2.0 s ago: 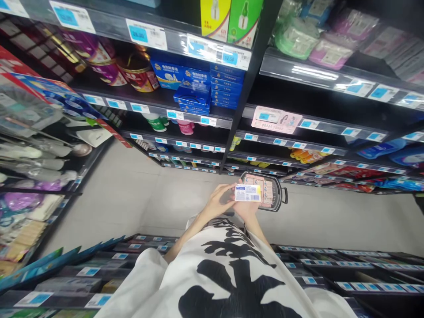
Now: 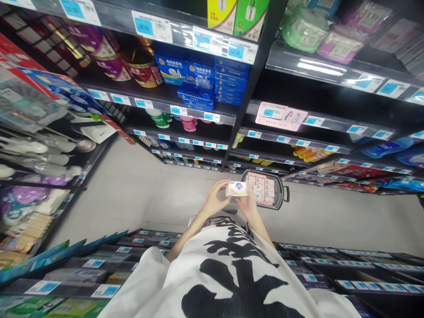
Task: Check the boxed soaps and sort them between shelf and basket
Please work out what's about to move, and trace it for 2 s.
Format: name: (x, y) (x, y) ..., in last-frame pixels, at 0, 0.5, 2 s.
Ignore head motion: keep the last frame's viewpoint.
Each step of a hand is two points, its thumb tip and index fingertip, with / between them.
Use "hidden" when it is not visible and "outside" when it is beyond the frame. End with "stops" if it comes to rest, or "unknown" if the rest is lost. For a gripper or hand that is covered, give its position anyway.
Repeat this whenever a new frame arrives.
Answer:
right hand: (245, 183)/(241, 184) (244, 185)/(241, 184) (239, 196)/(239, 186)

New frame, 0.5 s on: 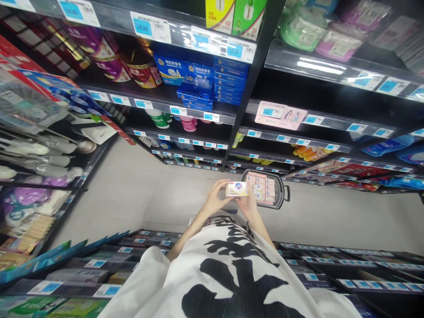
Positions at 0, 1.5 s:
right hand: (244, 184)/(241, 184) (239, 195)/(239, 185)

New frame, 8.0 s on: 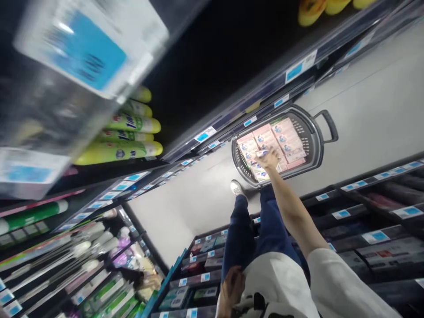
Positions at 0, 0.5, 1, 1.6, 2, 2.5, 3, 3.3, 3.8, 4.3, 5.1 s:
white and yellow soap box: (262, 156) (241, 187) (175, 282) outside outside outside outside outside outside outside outside

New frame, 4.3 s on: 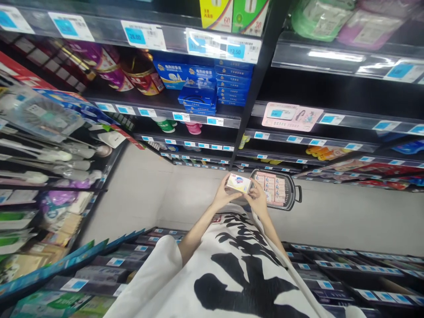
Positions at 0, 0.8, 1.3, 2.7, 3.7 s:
white and yellow soap box: (238, 183) (244, 185) (242, 187) (244, 186) (239, 192)
left hand: (241, 193)/(232, 174) (234, 191)/(235, 176) (233, 186)/(232, 177) (236, 187)/(230, 173) (232, 188)/(228, 180)
right hand: (244, 194)/(249, 179) (248, 194)/(254, 178) (251, 188)/(254, 179) (250, 189)/(256, 180) (245, 191)/(248, 186)

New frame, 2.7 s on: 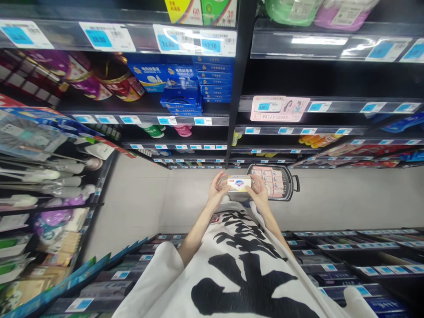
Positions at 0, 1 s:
right hand: (246, 187)/(252, 177) (241, 189)/(244, 183)

